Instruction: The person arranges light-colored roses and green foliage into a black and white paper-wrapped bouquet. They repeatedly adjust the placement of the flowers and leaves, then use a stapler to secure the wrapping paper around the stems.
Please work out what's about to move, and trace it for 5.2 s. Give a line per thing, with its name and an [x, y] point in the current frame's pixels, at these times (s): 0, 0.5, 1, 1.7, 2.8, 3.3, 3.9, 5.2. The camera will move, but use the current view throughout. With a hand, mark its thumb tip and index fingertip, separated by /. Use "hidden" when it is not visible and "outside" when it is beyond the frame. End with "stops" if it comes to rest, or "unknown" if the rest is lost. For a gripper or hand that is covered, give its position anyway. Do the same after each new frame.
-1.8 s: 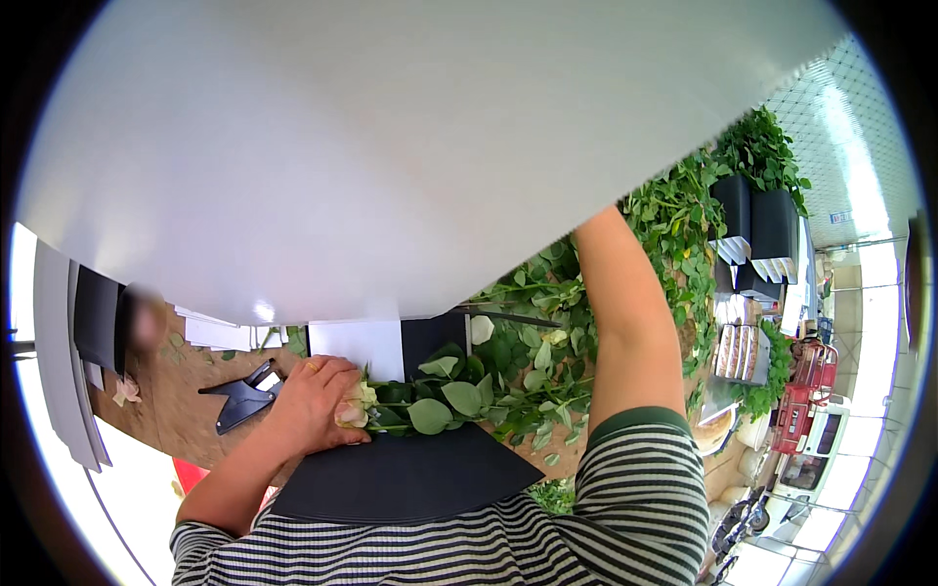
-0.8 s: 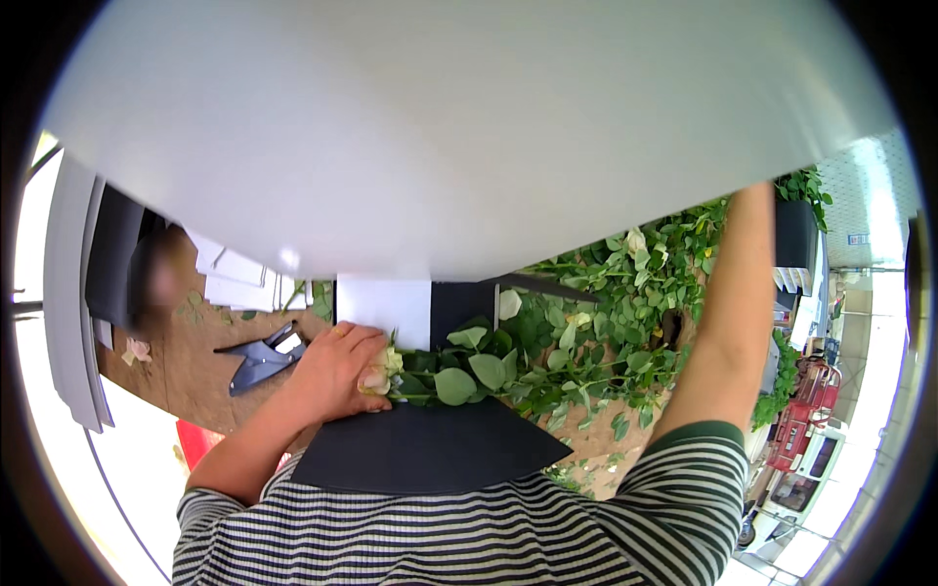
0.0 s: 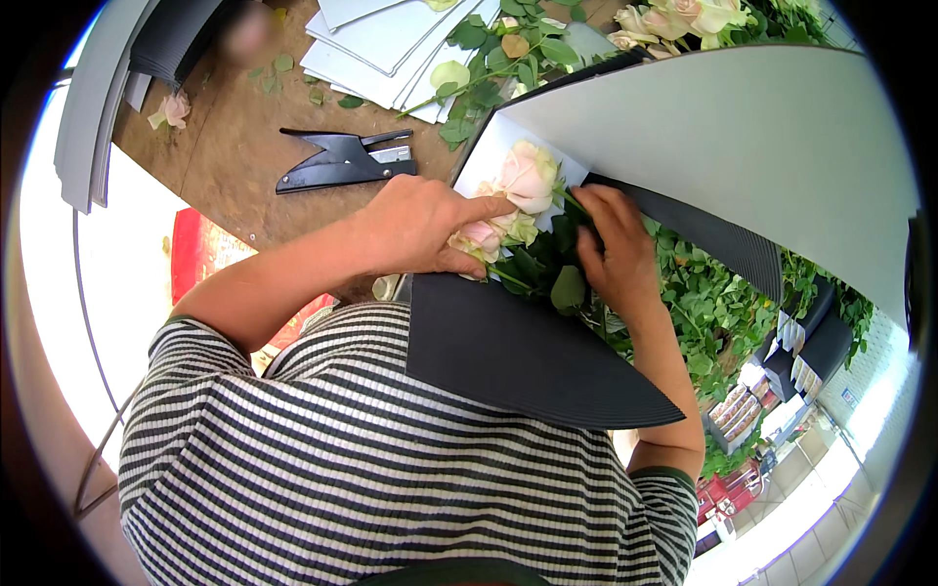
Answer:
long white paper divider strip: [718, 146] [718, 146] [718, 146] [718, 146] [718, 146] [729, 233] [587, 396] [535, 397]
small bunch of pale pink roses: [488, 239] [486, 241] [478, 239] [492, 243] [497, 249] [517, 238] hidden hidden
pale pink rose: [531, 176] [515, 175] [509, 162] [518, 164] hidden hidden hidden hidden
left hand: [473, 272]/[504, 205] [476, 272]/[513, 204] [462, 277]/[499, 211] [467, 277]/[508, 214] [484, 273]/[507, 216] [498, 282]/[516, 218] [515, 274]/[530, 269] [490, 271]/[509, 261]
right hand: [580, 220]/[579, 189] [544, 206]/[545, 193] [785, 196]/[793, 148] unknown

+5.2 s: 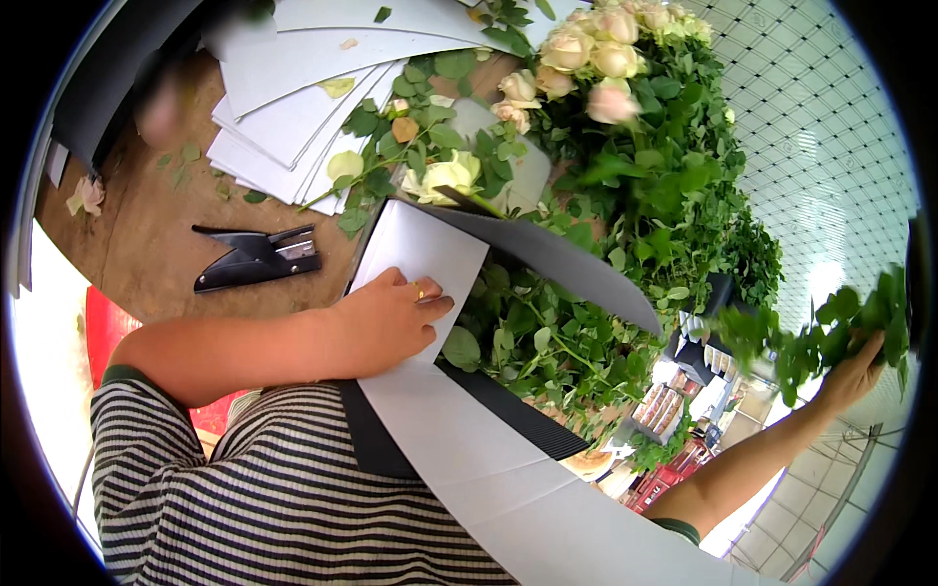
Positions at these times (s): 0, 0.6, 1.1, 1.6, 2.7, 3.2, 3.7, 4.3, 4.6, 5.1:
long white paper divider strip: [462, 447] [455, 433] [452, 437] [439, 436] [458, 443] [455, 434] [472, 453] [455, 448] stops
pale pink rose: [613, 103] [472, 329] [508, 328] [415, 327] [418, 353] [416, 352] [418, 350] [418, 346] [422, 347] [424, 360]
bunch of three pale roses: hidden hidden hidden hidden [656, 83] [701, 108] [886, 258] [453, 244] [438, 253] [438, 252]
left hand: [397, 344]/[413, 332] [413, 350]/[421, 332] [394, 358]/[410, 344] [379, 360]/[396, 348] [395, 366]/[414, 327] [393, 365]/[414, 327] [395, 359]/[412, 326] [397, 369]/[416, 327] [397, 368]/[423, 322] [400, 369]/[421, 338]
right hand: [872, 341]/[869, 332] [526, 374]/[528, 360] [514, 326]/[501, 303] [446, 328]/[437, 312] [653, 168]/[664, 155] [683, 165]/[690, 150] [852, 349]/[866, 331] [515, 324]/[530, 273] [495, 336]/[499, 299] [451, 317]/[446, 296]

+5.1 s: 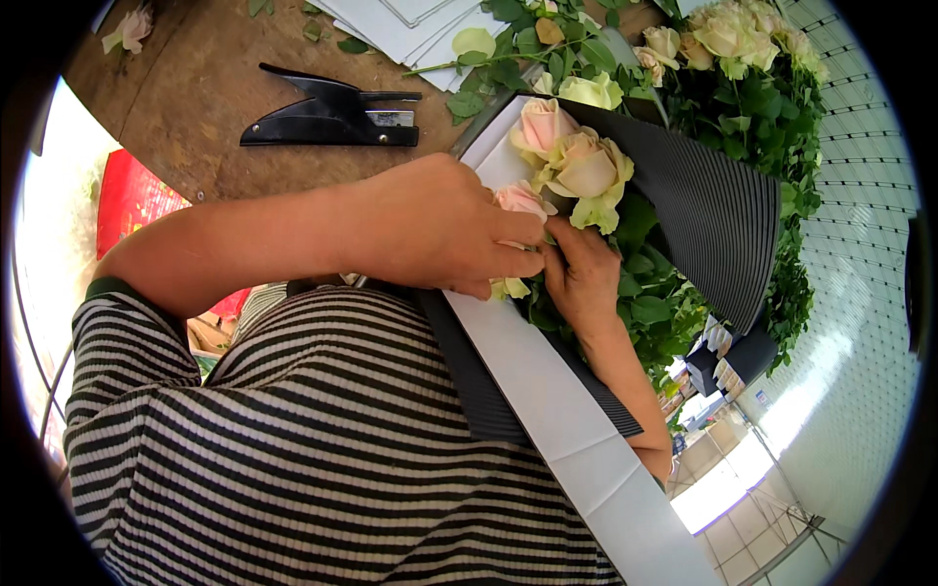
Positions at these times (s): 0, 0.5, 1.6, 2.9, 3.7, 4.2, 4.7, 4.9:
long white paper divider strip: [557, 410] [557, 410] [557, 410] [691, 256] [740, 243] [813, 220] [790, 228] [799, 211]
bunch of three pale roses: [569, 168] [561, 178] [553, 163] [531, 145] hidden hidden hidden hidden
cream rose: hidden hidden hidden hidden [887, 224] [806, 222] [588, 234] [501, 265]
left hand: [476, 288]/[513, 258] [468, 273]/[500, 244] [468, 263]/[521, 236] [550, 304]/[583, 241] [588, 298]/[644, 200] [602, 259]/[637, 179] [656, 196]/[614, 184] [570, 289]/[546, 248]
right hand: [537, 244]/[540, 220] [589, 242]/[588, 215] [610, 204]/[605, 171] [657, 245]/[667, 232] [838, 251]/[833, 246] [889, 341]/[888, 343] [645, 346]/[652, 321] [575, 331]/[574, 308]

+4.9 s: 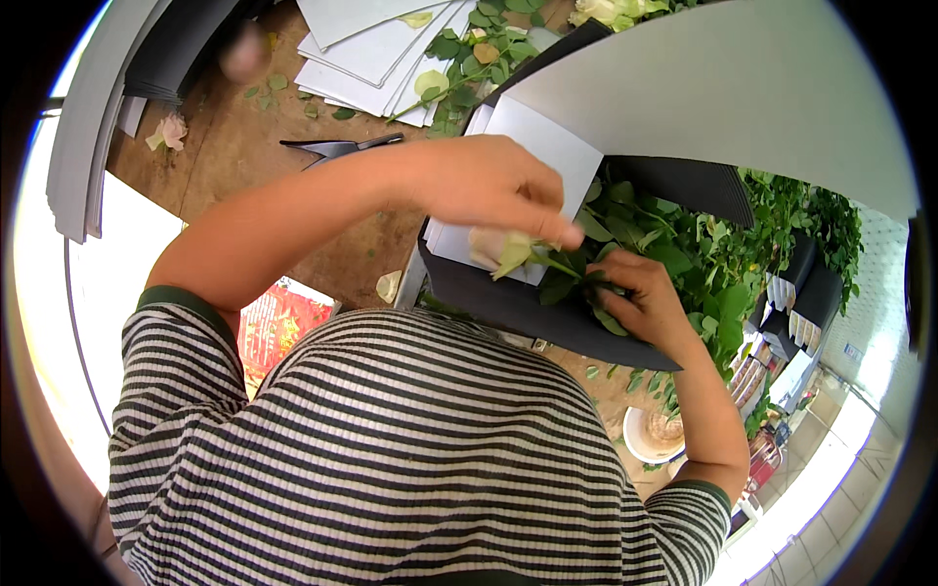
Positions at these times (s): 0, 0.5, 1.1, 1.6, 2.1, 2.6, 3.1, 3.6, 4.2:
pair of pale roses: hidden hidden hidden [904, 286] [707, 188] [521, 170] [528, 190] [517, 198] [515, 207]
left hand: [554, 239]/[535, 220] [484, 278]/[501, 251] [487, 279]/[499, 254] [497, 273]/[502, 246] [498, 277]/[505, 246] [484, 275]/[503, 245] [496, 250]/[522, 199] [472, 279]/[509, 232] [474, 265]/[516, 222]
right hand: [598, 294]/[588, 271] [708, 147]/[726, 111] unknown

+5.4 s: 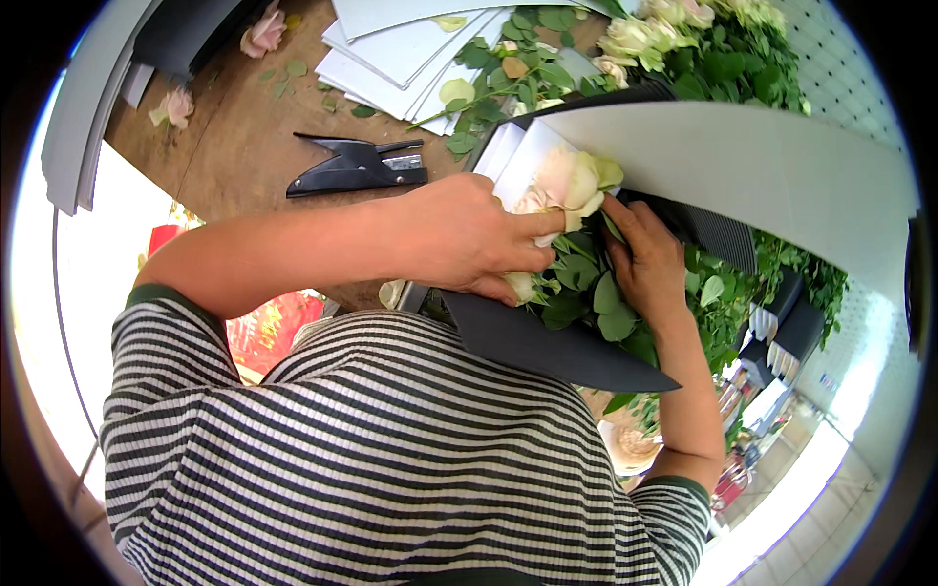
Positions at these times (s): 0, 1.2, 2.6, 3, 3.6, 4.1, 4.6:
long white paper divider strip: [725, 161] [725, 161] [725, 161] [725, 161] [725, 161] [725, 161] [558, 254]
cream rose: [520, 286] [508, 262] [521, 276] [521, 278] [520, 278] [520, 269] hidden
cream rose: [575, 182] [551, 179] [552, 186] [541, 185] [535, 186] [554, 198] hidden
large peach rose: hidden hidden [751, 208] [587, 165] [575, 158] [568, 153] [508, 206]
left hand: [499, 295]/[536, 254] [471, 286]/[558, 198] [496, 287]/[555, 213] [502, 287]/[547, 217] [505, 291]/[545, 218] [502, 285]/[544, 216] [496, 188]/[525, 154]
right hand: [612, 237]/[605, 194] [691, 129]/[688, 119] [770, 341]/[772, 320] [696, 292]/[697, 249] [613, 199]/[613, 167] [693, 227]/[704, 201] [608, 346]/[586, 322]

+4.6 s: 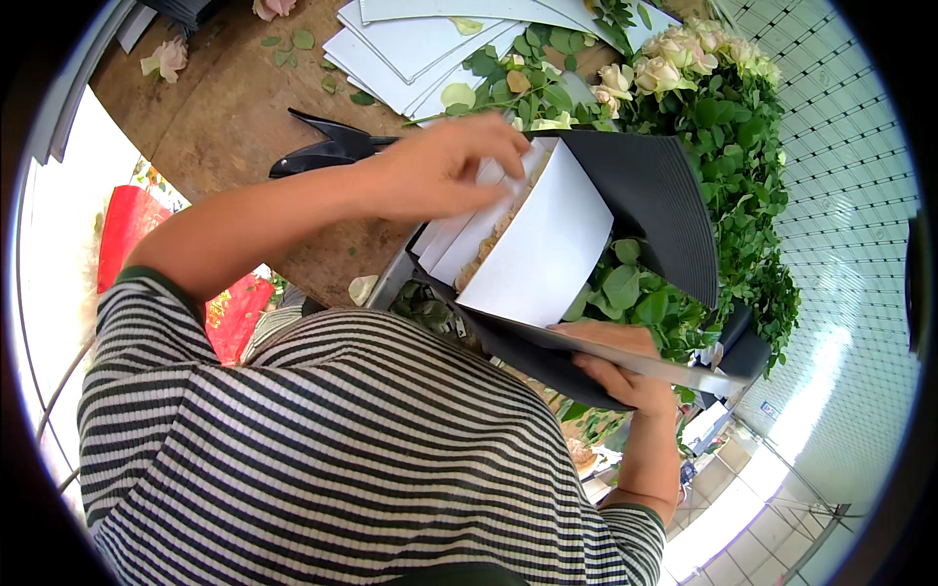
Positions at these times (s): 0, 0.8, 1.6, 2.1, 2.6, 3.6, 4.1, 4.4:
long white paper divider strip: [542, 271] [524, 287] [527, 356] stops
pale peach rose: hidden [617, 89] [492, 294] [511, 315] [503, 318] [506, 311] [516, 315] [518, 306]
bunch of peach roses: hidden [669, 68] [669, 68] [669, 68] [687, 105] [752, 151] [866, 258] [688, 237]
left hand: [498, 201]/[530, 172] [474, 311]/[516, 281] [580, 237]/[584, 247] [501, 330]/[513, 305] [495, 337]/[502, 309] [497, 333]/[506, 306] [502, 332]/[510, 305] [500, 318]/[509, 297]
right hand: [579, 362]/[561, 338] [671, 160]/[684, 141] [635, 383]/[629, 354] [735, 225]/[739, 206] [712, 165]/[714, 141] [744, 208]/[747, 192] unknown

